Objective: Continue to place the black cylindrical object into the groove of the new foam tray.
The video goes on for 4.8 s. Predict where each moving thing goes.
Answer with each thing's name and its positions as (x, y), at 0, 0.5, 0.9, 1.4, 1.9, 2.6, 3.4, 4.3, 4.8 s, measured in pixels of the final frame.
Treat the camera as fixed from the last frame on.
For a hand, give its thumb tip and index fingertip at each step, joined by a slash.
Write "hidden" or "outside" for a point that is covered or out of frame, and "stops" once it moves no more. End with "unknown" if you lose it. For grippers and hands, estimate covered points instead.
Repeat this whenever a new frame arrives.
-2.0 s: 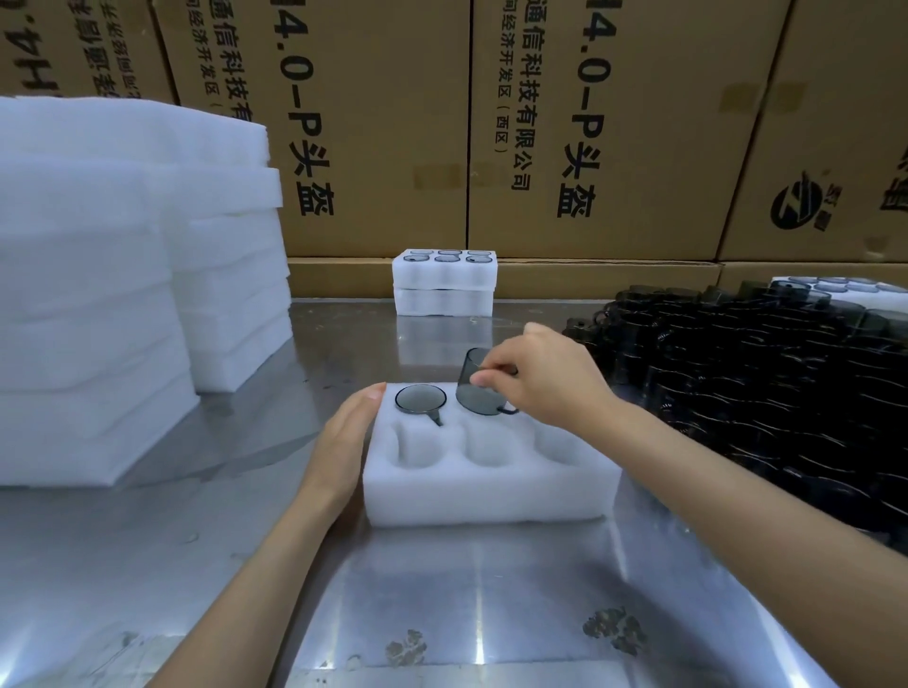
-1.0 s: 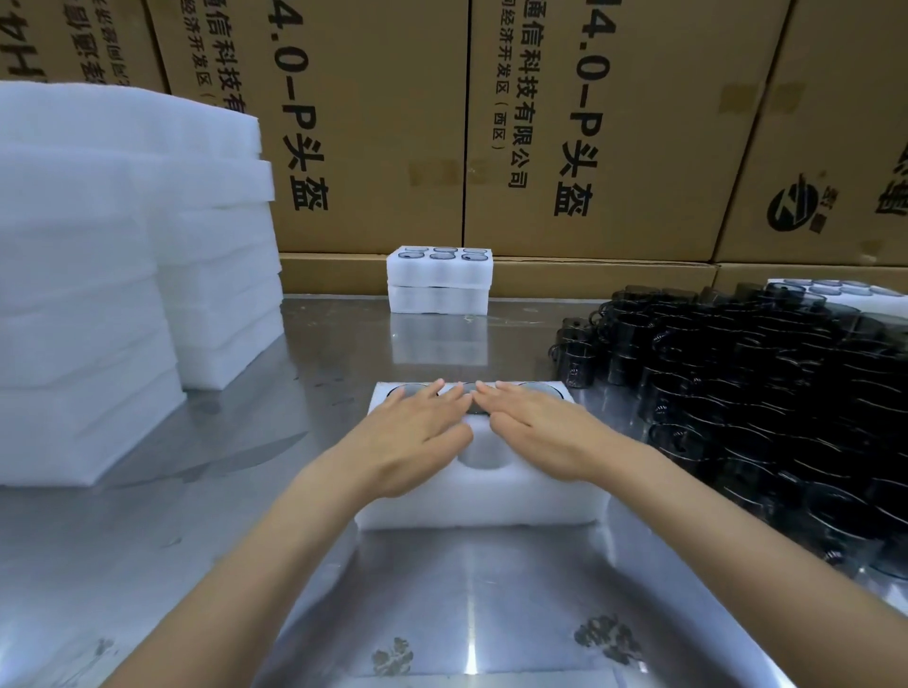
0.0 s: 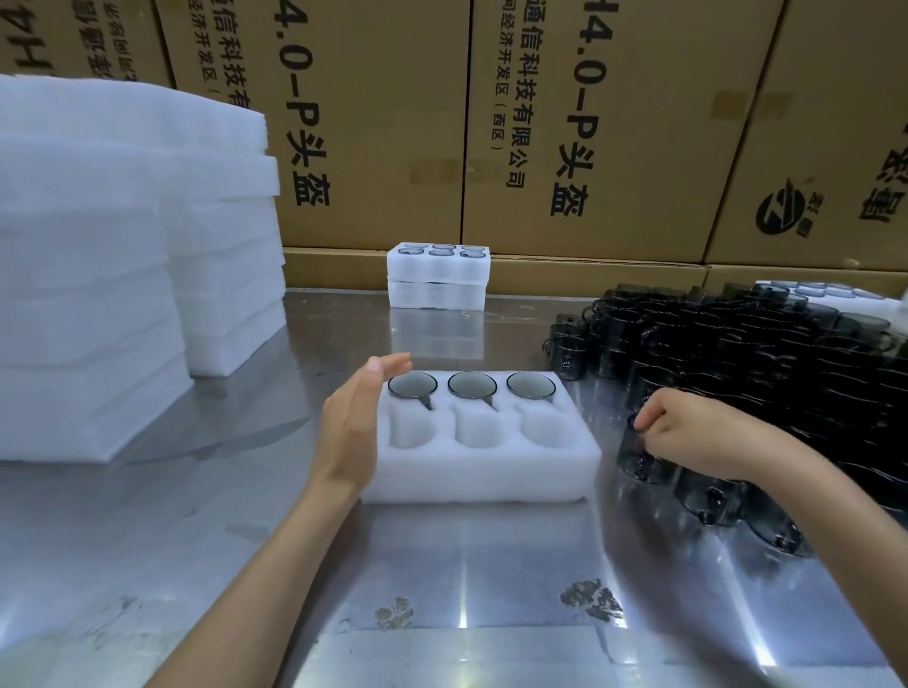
smoky black glass mug: (648, 448) (638, 446) (578, 373) (399, 410) (401, 415) (406, 420) (416, 426) stops
smoky black glass mug: hidden hidden hidden hidden hidden hidden (663, 412) (513, 396) (475, 410)
left hand: (373, 358)/(414, 356) (369, 358)/(415, 354) (372, 357)/(409, 347) (342, 366)/(392, 358) (339, 362)/(381, 357) (390, 418)/(415, 400) (352, 401)/(395, 406) (353, 404)/(400, 411) (361, 405)/(405, 406)
right hand: (642, 435)/(634, 433) (643, 460)/(601, 412) (565, 363)/(582, 351) (375, 381)/(430, 385) (361, 383)/(431, 397) (395, 435)/(392, 406) (678, 418)/(681, 419) (483, 383)/(496, 358) (442, 389)/(474, 379)

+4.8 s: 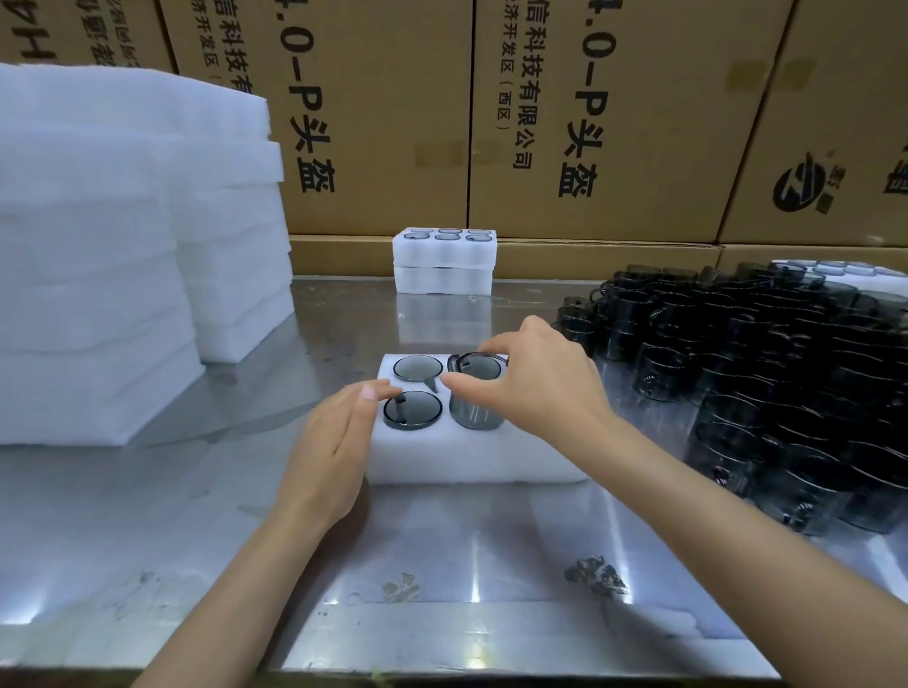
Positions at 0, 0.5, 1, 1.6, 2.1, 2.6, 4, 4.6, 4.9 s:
white foam tray: (477, 434) (477, 434) (477, 434) (477, 434) (477, 434) (477, 434) (477, 434) (477, 434) (495, 423)
smoky black glass mug: (478, 392) (483, 393) (477, 411) (486, 408) stops
smoky black glass mug: (721, 458) (721, 458) (721, 458) (725, 451) (643, 438) (628, 435) (553, 400) (549, 412) (551, 410)
left hand: (364, 387)/(409, 388) (440, 421)/(450, 372) (457, 427)/(457, 411) (445, 419)/(462, 409) (439, 416)/(462, 410) (431, 411)/(450, 418) (476, 412)/(481, 382) (534, 443)/(527, 422) (458, 406)/(436, 350)
right hand: (445, 371)/(478, 361) (444, 399)/(474, 341) (458, 453)/(469, 396) (638, 450)/(661, 415) (632, 434)/(626, 398) (633, 447)/(612, 419) (567, 375)/(550, 335) (553, 437)/(523, 375) (562, 425)/(556, 400)

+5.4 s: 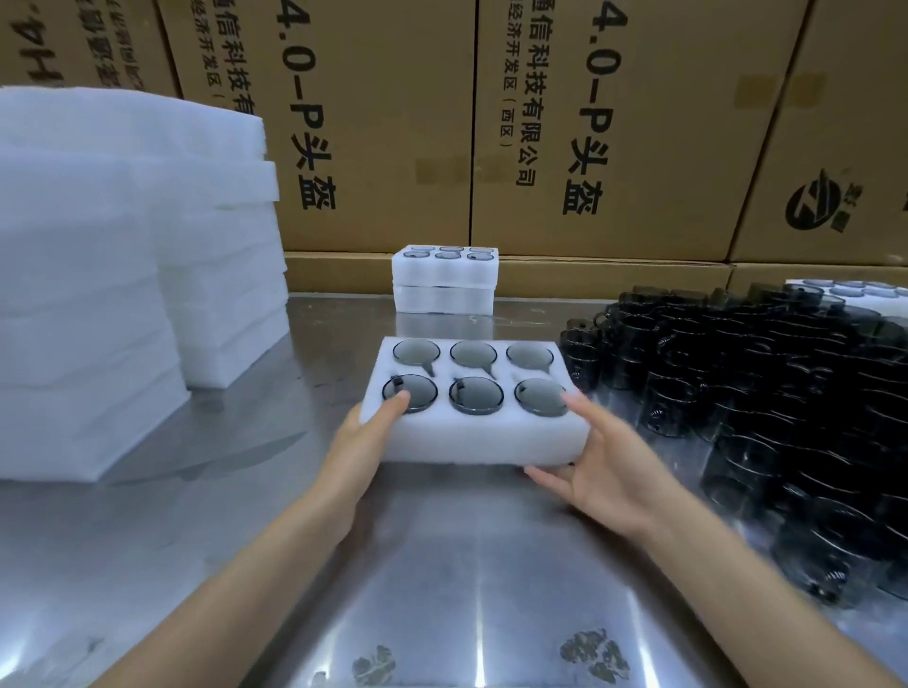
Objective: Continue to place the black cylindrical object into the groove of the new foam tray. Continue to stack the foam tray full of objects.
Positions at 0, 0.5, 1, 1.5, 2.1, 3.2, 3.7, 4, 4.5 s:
white foam tray: (475, 404) (452, 317) (450, 210) (445, 237) stops
white foam tray: (64, 192) (64, 192) (64, 192) (64, 192) (64, 192) (64, 192) (64, 192) (64, 192) outside
smoky black glass mug: (474, 355) (457, 293) (456, 188) (449, 220) (453, 222) hidden hidden hidden hidden
smoky black glass mug: (410, 393) (405, 294) (413, 192) (412, 220) (415, 222) hidden hidden hidden hidden
smoky black glass mug: (475, 396) (459, 314) (455, 200) (446, 223) (449, 227) hidden hidden hidden hidden
smoky black glass mug: (542, 397) (515, 324) (498, 205) (481, 224) (484, 229) hidden hidden hidden hidden
left hand: (408, 392)/(411, 393) (399, 330)/(388, 330) (413, 366)/(410, 344) (426, 365)/(409, 340) (400, 357)/(389, 335) (413, 376)/(429, 372) (465, 491)/(481, 499) (418, 454)/(414, 458) (79, 216)/(50, 120)
right hand: (553, 401)/(536, 378) (512, 333)/(511, 335) (492, 207)/(503, 218) (480, 215)/(488, 237) (485, 222)/(495, 264) (479, 383)/(466, 386) (490, 449)/(473, 460) (492, 454)/(477, 468) (479, 461)/(467, 477)

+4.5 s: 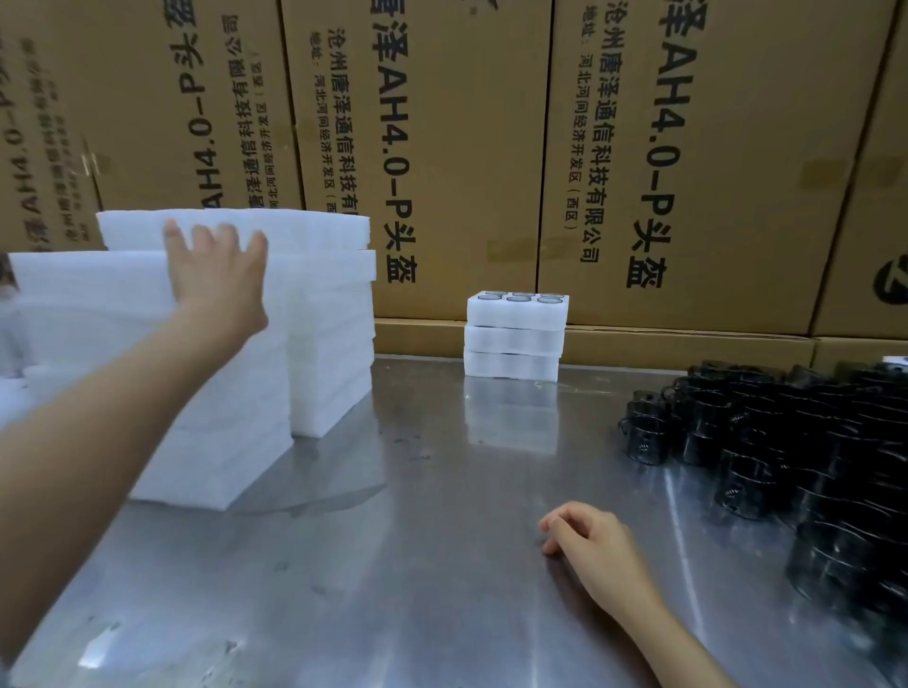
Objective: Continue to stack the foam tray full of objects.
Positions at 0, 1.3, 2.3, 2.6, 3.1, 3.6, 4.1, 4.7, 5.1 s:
white foam tray: (149, 281) (551, 541) (624, 530) stops
smoky black glass mug: hidden hidden hidden hidden (757, 431) (570, 437) (564, 454) (563, 467) (550, 466)
left hand: (250, 300)/(243, 235) (418, 483)/(436, 472) (520, 467)/(512, 436) (531, 476)/(523, 442) (530, 476)/(522, 442) (543, 477)/(527, 439) (543, 454)/(546, 423) (545, 479)/(561, 449) (527, 457)/(539, 434)
right hand: (549, 522)/(538, 536) (666, 486)/(656, 506) (688, 469)/(681, 473) (736, 393)/(754, 374) (734, 421)/(767, 423) (568, 472)/(565, 447) (570, 480)/(554, 456) (569, 479)/(544, 447) (598, 436)/(594, 411)

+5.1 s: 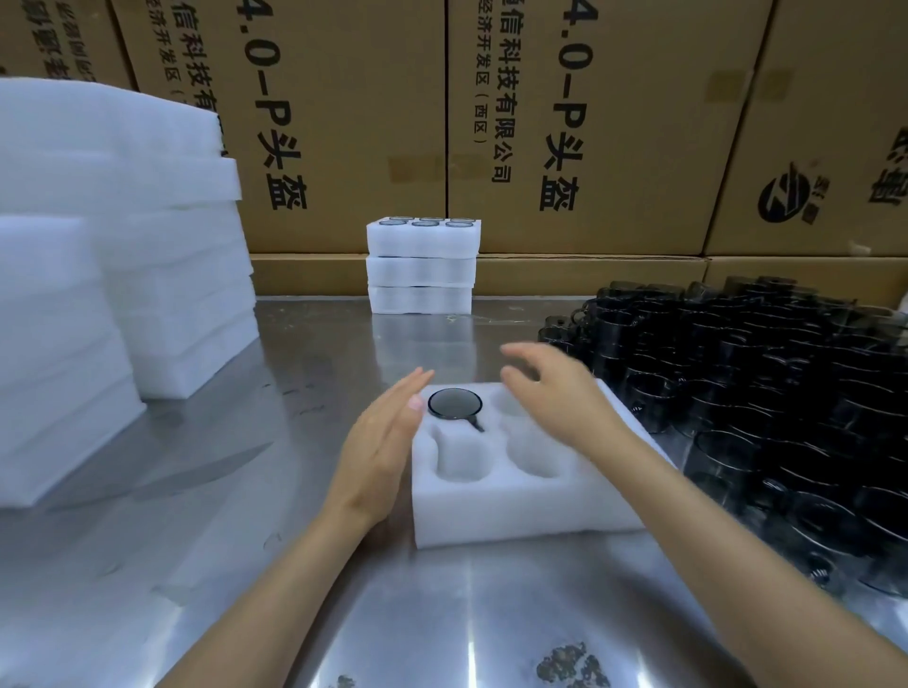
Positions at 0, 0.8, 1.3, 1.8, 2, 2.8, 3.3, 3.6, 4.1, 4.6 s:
smoky black glass mug: hidden (610, 354) (508, 368) (501, 395) (502, 398) stops
smoky black glass mug: hidden hidden hidden hidden hidden (559, 355) (556, 353) (569, 332) (574, 382) (568, 388)
left hand: (421, 397)/(438, 369) (425, 426)/(421, 366) (410, 429)/(409, 364) (464, 422)/(499, 355) (474, 436)/(504, 371) (432, 385)/(467, 388) (444, 401)/(465, 406) (439, 402)/(467, 407) (443, 407)/(472, 408) (455, 406)/(474, 405)
right hand: (504, 366)/(500, 339) (599, 325)/(626, 350) (521, 366)/(523, 376) (514, 382)/(501, 377) (528, 390)/(501, 353) (585, 345)/(566, 332) (546, 345)/(555, 359) (585, 319)/(589, 337) (573, 380)/(565, 384) (558, 381)/(552, 381)

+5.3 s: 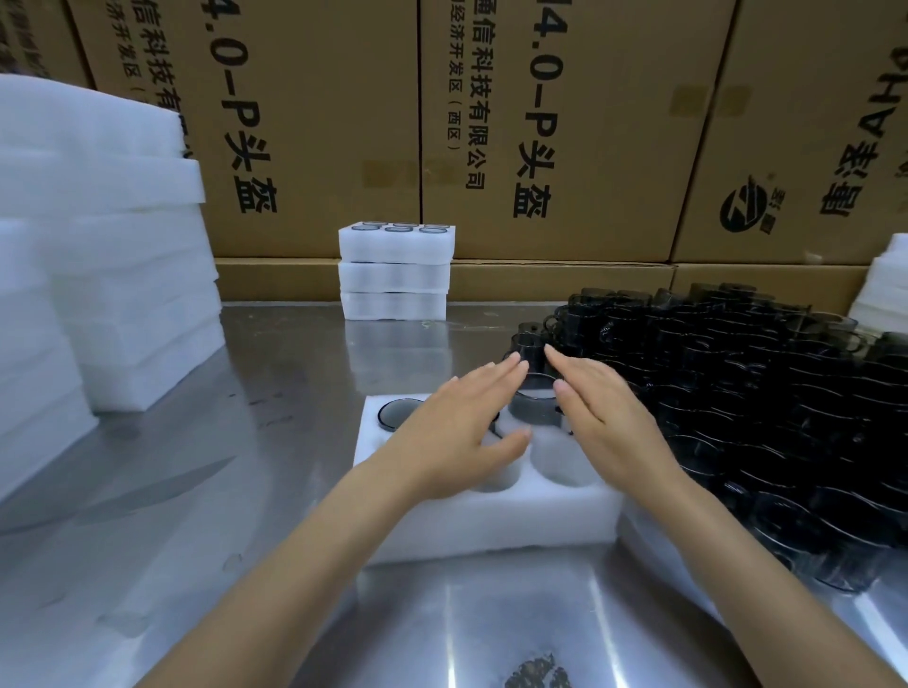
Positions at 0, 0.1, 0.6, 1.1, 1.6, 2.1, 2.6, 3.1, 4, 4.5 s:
smoky black glass mug: hidden hidden hidden (605, 405) (478, 397) (423, 435) (400, 451) (402, 456) (401, 475) (402, 471)
left hand: (530, 427)/(531, 359) (530, 436)/(532, 382) (517, 411)/(520, 371) (506, 410)/(519, 390) (510, 434)/(481, 333) (417, 453)/(421, 390) (398, 482)/(403, 406) (392, 485)/(404, 415) (372, 489)/(409, 449) (370, 498)/(397, 435)
right hand: (555, 379)/(540, 342) (549, 401)/(531, 368) (592, 377)/(585, 349) (605, 401)/(602, 379) (487, 390)/(485, 352) (425, 459)/(428, 378) (365, 487)/(399, 411) (364, 493)/(405, 423) (383, 512)/(391, 423) (385, 492)/(396, 422)

